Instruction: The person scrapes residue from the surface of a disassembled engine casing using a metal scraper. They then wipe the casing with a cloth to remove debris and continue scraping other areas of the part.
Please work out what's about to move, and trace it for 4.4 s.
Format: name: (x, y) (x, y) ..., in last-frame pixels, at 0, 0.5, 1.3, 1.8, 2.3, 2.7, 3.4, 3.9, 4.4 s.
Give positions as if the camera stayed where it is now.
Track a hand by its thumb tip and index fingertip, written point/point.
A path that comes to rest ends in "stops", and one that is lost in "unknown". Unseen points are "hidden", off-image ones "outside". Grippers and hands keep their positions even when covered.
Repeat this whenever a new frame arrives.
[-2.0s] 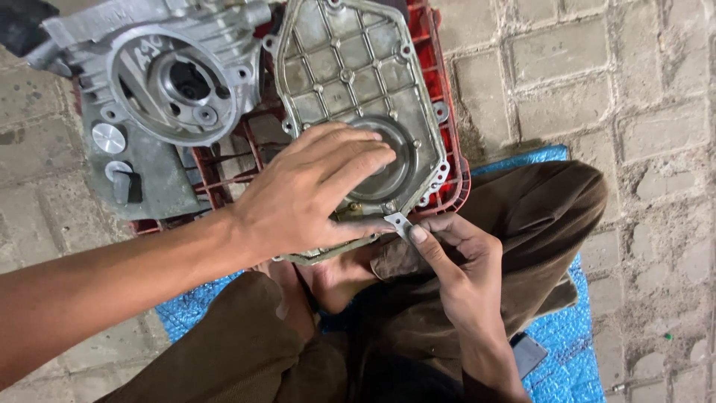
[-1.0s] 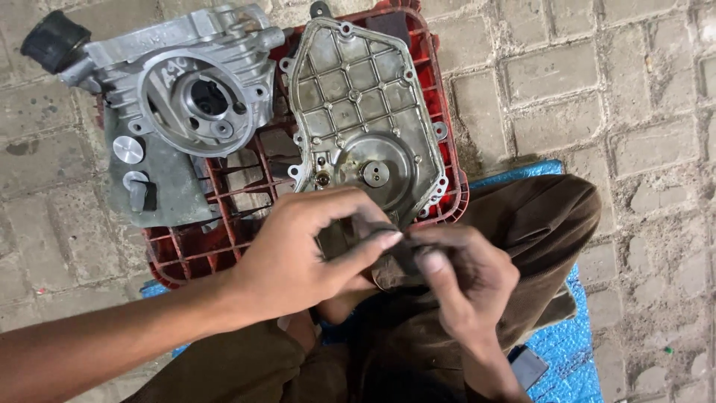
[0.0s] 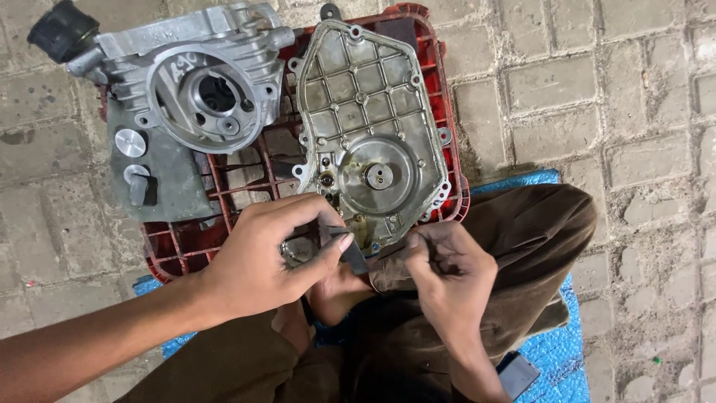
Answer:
flat metal scraper blade: (350, 251) (351, 249) (354, 246) (395, 256) (451, 213) (447, 216) (438, 222) (444, 218) (437, 224)
left hand: (343, 250)/(341, 236) (343, 248)/(342, 231) (345, 247)/(345, 235) (366, 257)/(394, 238) (404, 261)/(413, 140) (392, 249)/(407, 139) (396, 244)/(405, 138) stops
right hand: (412, 246)/(411, 238) (402, 239)/(402, 245) (437, 229)/(433, 251) (403, 269)/(399, 254) (449, 217)/(460, 204) (447, 221)/(453, 219) (438, 227)/(444, 219) (445, 221)/(451, 214) (439, 229)/(444, 222)

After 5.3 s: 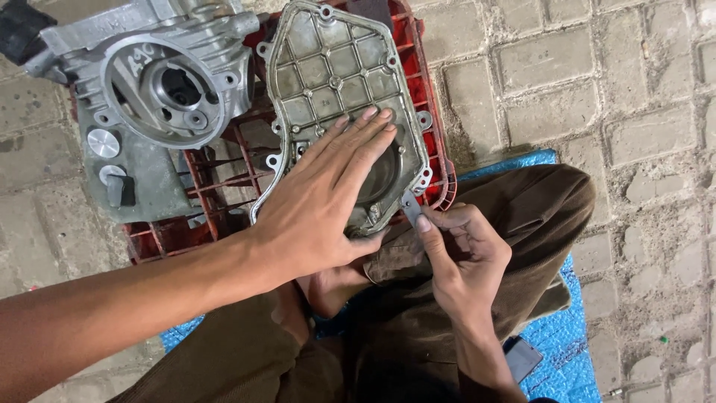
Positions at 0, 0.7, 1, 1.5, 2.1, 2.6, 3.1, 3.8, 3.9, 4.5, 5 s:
flat metal scraper blade: (420, 218) (425, 213) (417, 216) (414, 217) (440, 207) (463, 205) (452, 198) (431, 220) (430, 221) (441, 206) (420, 225)
ribbed metal engine casing cover: (345, 119) (346, 119) (344, 122) (345, 116) (348, 116) (349, 119) (347, 119) (346, 129) (348, 130) (348, 134) (352, 120)
left hand: (379, 242)/(387, 126) (374, 267)/(383, 131) (355, 250)/(365, 155) (363, 244)/(367, 150) (371, 245)/(374, 151) (396, 208)/(407, 198) (401, 199)/(405, 185) (380, 217)/(384, 201) (380, 216)/(380, 202) (304, 190)/(303, 183) (410, 381)/(448, 352)
right hand: (420, 224)/(425, 221) (428, 216)/(433, 214) (420, 220)/(425, 217) (416, 221)/(423, 223) (442, 211)/(449, 209) (471, 210)/(477, 209) (455, 202)/(464, 195) (428, 218)/(434, 207) (427, 220)/(433, 209) (438, 208)/(450, 192) (421, 227)/(426, 218)

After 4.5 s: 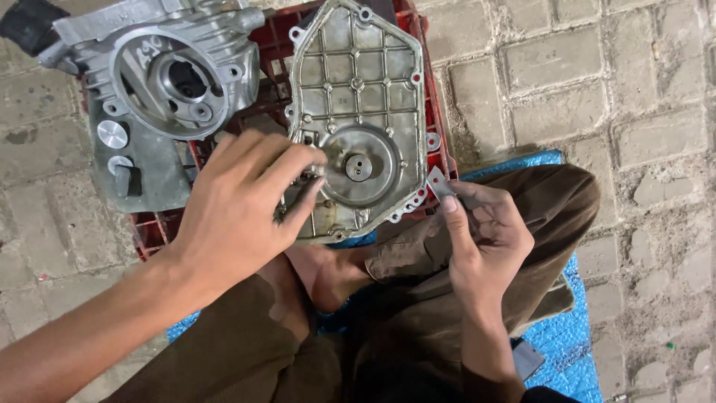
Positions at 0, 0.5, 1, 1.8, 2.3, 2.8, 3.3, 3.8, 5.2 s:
flat metal scraper blade: (449, 199) (427, 218) (441, 219) (450, 212) (451, 152) (463, 166) (461, 173) (459, 175) (459, 182)
ribbed metal engine casing cover: (357, 125) (361, 111) (361, 111) (361, 111) (350, 111) (354, 107) stops
left hand: (312, 181)/(312, 174) (415, 369)/(454, 342) (343, 323)/(369, 327) (365, 235)/(364, 197) (317, 241)/(306, 182) (352, 255)/(336, 212) (354, 252)/(334, 210) stops
right hand: (445, 201)/(458, 186) (428, 220)/(433, 211) (438, 221)/(447, 209) (449, 214)/(459, 202) (452, 156)/(457, 147) (457, 168)/(466, 148) (460, 174)/(465, 156) (461, 174)/(461, 158) (460, 179)/(463, 167)

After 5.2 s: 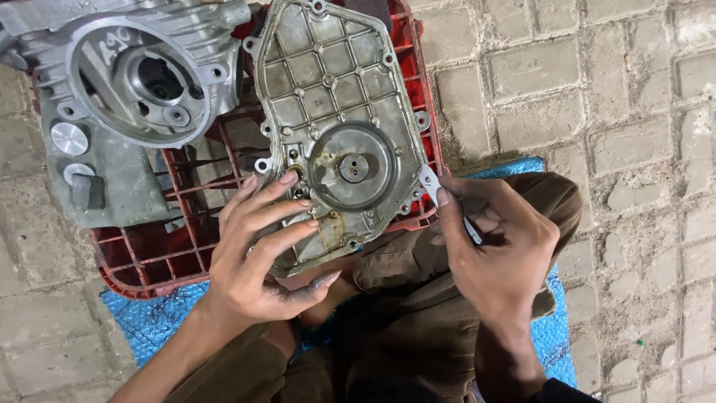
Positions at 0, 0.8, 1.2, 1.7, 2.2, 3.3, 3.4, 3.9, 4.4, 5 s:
flat metal scraper blade: (445, 199) (462, 147) (456, 147) (460, 146) (452, 162) (452, 166) (451, 164) (451, 160) (440, 179) (451, 166)
right hand: (446, 196)/(450, 184) (464, 152)/(486, 132) (456, 149)/(486, 129) (456, 156)/(467, 133) (448, 167)/(455, 144) (452, 159)/(448, 156) (450, 157)/(448, 153) (447, 167)/(444, 151) (438, 178)/(434, 169) (445, 172)/(444, 160)

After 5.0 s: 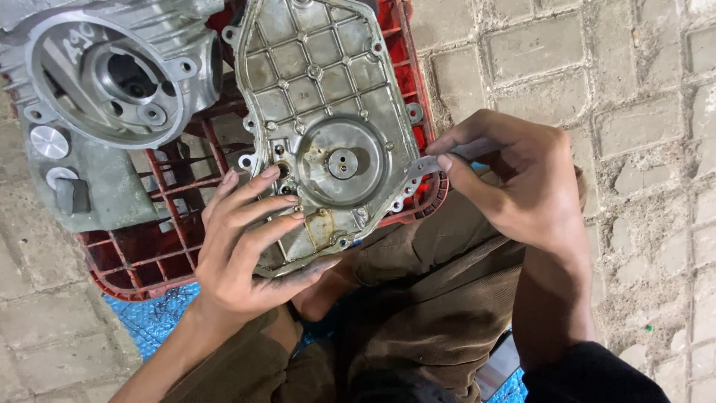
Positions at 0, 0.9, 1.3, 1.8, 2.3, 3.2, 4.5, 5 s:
flat metal scraper blade: (446, 159) (446, 156) (441, 160) (501, 64) (490, 78) (486, 99) (483, 78) (446, 110)
left hand: (331, 254)/(297, 218) (331, 255)/(295, 219) (330, 254)/(293, 219) (379, 210)/(393, 180) (402, 185)/(412, 175) (401, 166)/(406, 156) (387, 181)/(413, 147) (399, 189)/(398, 148)
right hand: (441, 165)/(439, 152) (444, 161)/(443, 148) (436, 164)/(435, 154) (481, 66)/(492, 44) (471, 83)/(483, 67) (470, 110)/(475, 91) (461, 78)/(478, 46) (440, 112)/(439, 97)

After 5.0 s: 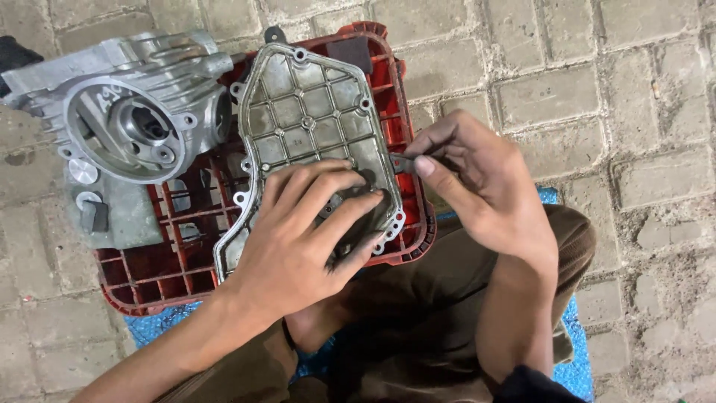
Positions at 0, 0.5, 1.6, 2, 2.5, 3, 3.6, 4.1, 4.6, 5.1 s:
flat metal scraper blade: (423, 165) (422, 173) (413, 194) (407, 180) (409, 183) (411, 191) (431, 181) (447, 169) (426, 183) hidden
left hand: (379, 233)/(377, 196) (379, 234)/(378, 192) (375, 235)/(373, 199) (376, 233)/(374, 195) (377, 231)/(376, 193) (376, 231)/(373, 194) (375, 231)/(375, 194) (383, 203)/(410, 195) (394, 176)/(416, 186) (421, 192)/(441, 170)
right hand: (418, 166)/(416, 153) (422, 177)/(427, 160) (414, 196)/(419, 189) (407, 182)/(417, 174) (407, 185)/(414, 177) (409, 191)/(418, 187) (428, 181)/(435, 167) (448, 173)/(456, 158) (443, 177)/(450, 161) (455, 189)/(453, 153)

